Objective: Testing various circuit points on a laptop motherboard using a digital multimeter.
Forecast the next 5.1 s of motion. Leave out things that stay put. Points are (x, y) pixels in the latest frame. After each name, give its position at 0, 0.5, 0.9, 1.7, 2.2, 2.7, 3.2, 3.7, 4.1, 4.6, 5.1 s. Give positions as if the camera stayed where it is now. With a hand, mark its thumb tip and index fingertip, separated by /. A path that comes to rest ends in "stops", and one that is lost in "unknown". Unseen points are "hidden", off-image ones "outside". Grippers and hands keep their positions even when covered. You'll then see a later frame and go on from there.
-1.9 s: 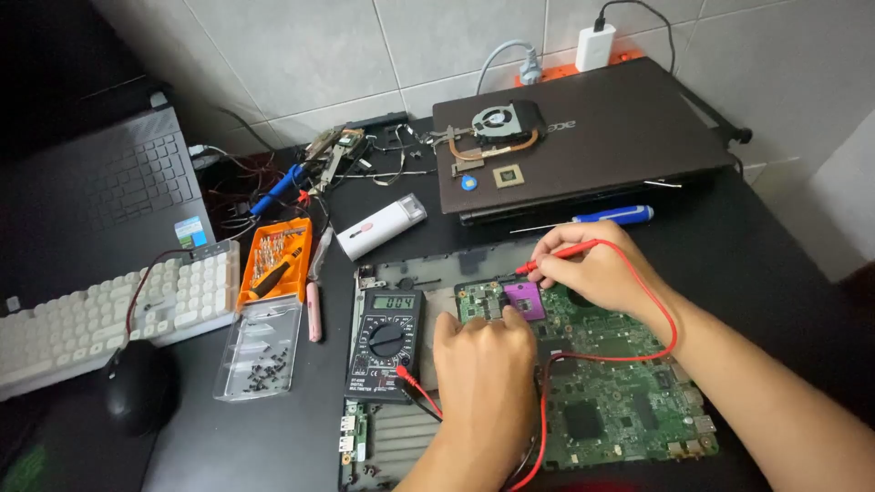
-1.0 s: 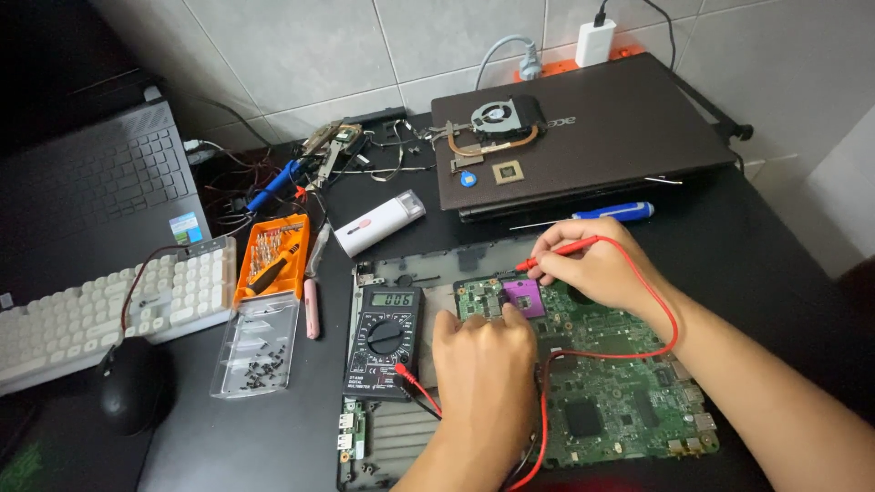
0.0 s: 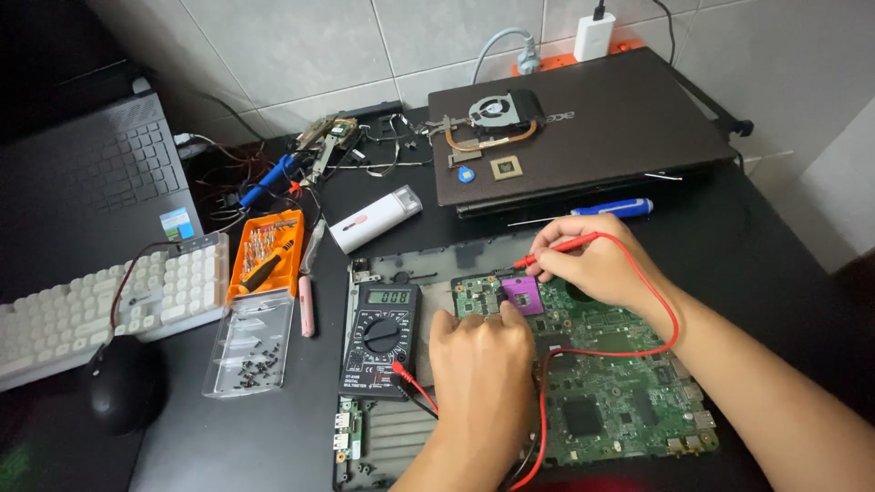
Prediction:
red multimeter probe: (551, 250) (551, 249) (551, 250) (553, 247) (531, 266) (507, 276) stops
black multimeter probe: (502, 298) (502, 298) (501, 297) (450, 296) (454, 320) (454, 317) (456, 314) stops
left hand: (532, 351)/(508, 352) (489, 349)/(507, 350) (510, 354)/(508, 352) (443, 314)/(446, 319) (451, 342)/(455, 331) (452, 341)/(448, 363) (449, 348)/(447, 366) (439, 361)/(449, 372) (438, 355)/(448, 373) (434, 379)/(450, 380) (454, 350)/(459, 343)
right hand: (543, 257)/(537, 263) (543, 257)/(537, 265) (542, 257)/(538, 265) (546, 253)/(535, 256) (516, 276)/(512, 279) (496, 287)/(491, 290) (497, 289)/(491, 292) (498, 291)/(491, 292) (497, 285)/(493, 290) (504, 285)/(500, 286) (505, 287)/(500, 289)

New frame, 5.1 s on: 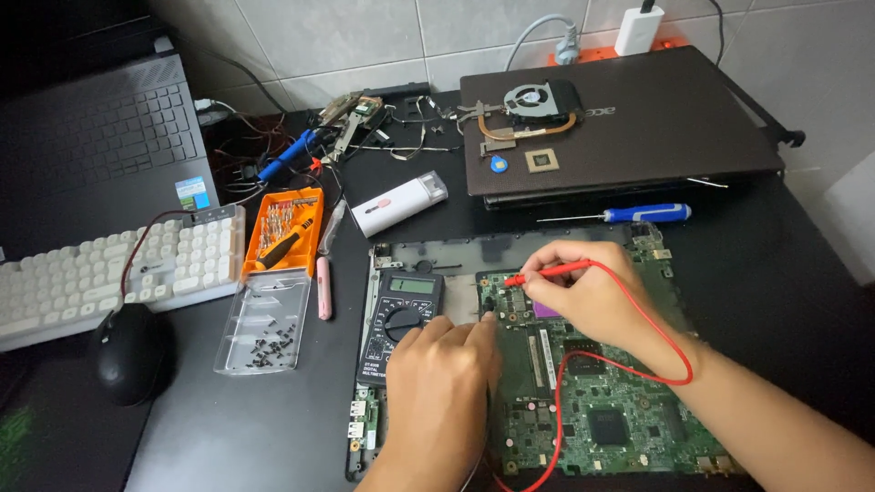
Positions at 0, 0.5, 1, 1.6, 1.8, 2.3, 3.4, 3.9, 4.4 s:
red multimeter probe: (543, 273) (536, 289) stops
left hand: (477, 345)/(483, 339) (464, 363)/(478, 371) (481, 336)/(476, 353) (477, 346)/(478, 363) (475, 337)/(477, 363) (478, 325)/(480, 355) (482, 331)/(482, 360) (476, 339)/(479, 369) (473, 342)/(476, 374)

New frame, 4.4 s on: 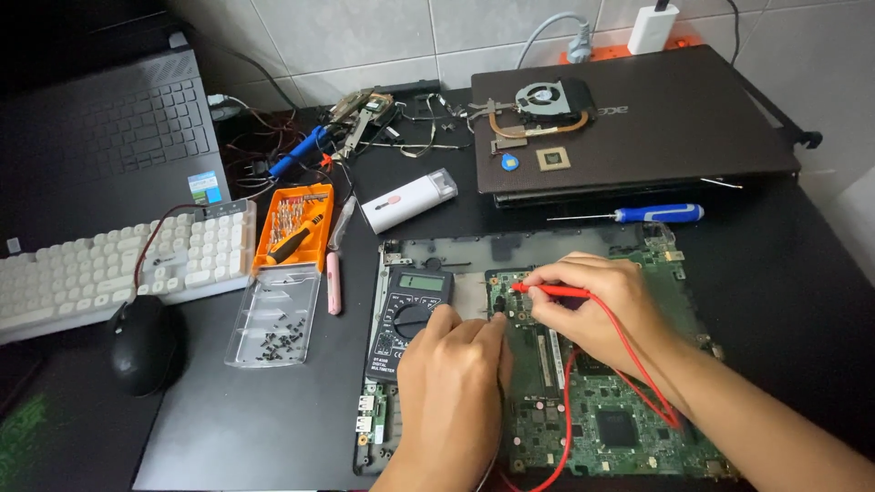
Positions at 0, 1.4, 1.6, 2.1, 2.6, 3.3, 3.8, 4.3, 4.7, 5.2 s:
left hand: (482, 338)/(484, 371) (477, 354)/(490, 371) (481, 343)/(487, 371) (473, 357)/(493, 373) (471, 354)/(494, 376) (479, 335)/(492, 372) (473, 352)/(491, 373) (471, 364)/(495, 376) (476, 353)/(495, 375) (477, 348)/(490, 373)

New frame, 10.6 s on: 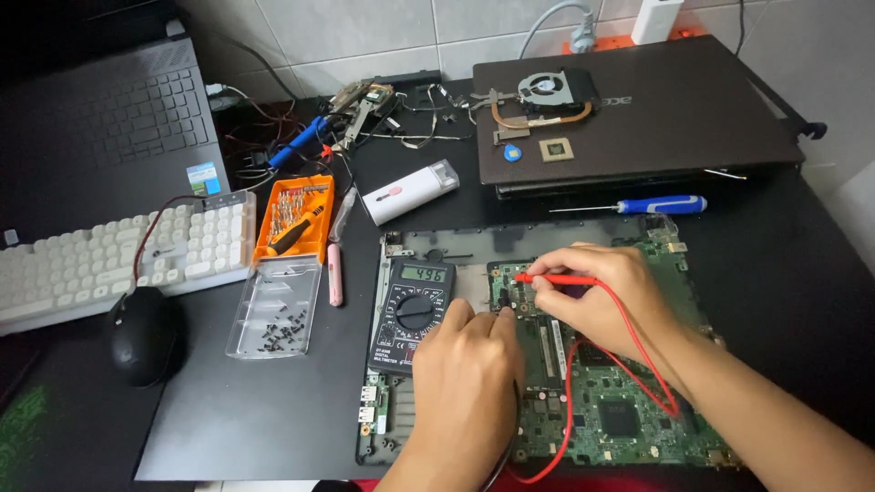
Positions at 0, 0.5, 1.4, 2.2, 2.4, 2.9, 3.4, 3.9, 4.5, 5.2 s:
red multimeter probe: (551, 279) (552, 279) (552, 278) (569, 277) (560, 280) stops
left hand: (478, 342)/(496, 362) (477, 348)/(496, 362) (477, 349)/(499, 360) (503, 342)/(507, 335) (499, 339)/(500, 350) (501, 342)/(504, 338) (503, 343)/(504, 340) (494, 332)/(494, 334) (495, 340)/(497, 319) (485, 329)/(493, 313)
right hand: (543, 284)/(532, 277) (541, 283)/(532, 278) (541, 284)/(531, 278) (555, 289)/(549, 286) (544, 290)/(541, 293) stops

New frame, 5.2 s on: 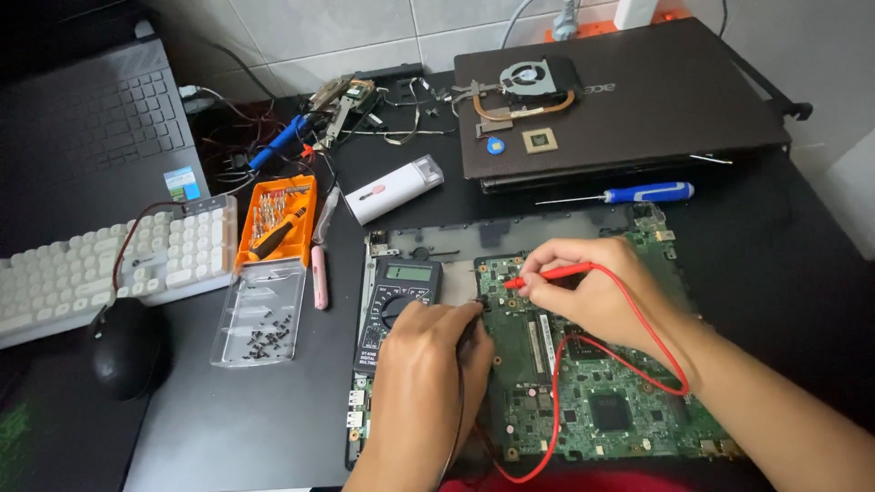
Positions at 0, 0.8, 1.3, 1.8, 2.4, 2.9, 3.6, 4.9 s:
left hand: (475, 329)/(482, 313) (479, 336)/(478, 344) (475, 337)/(477, 344) (478, 339)/(473, 354) (474, 333)/(472, 349) (470, 318)/(458, 349) (473, 341)/(468, 360) unknown

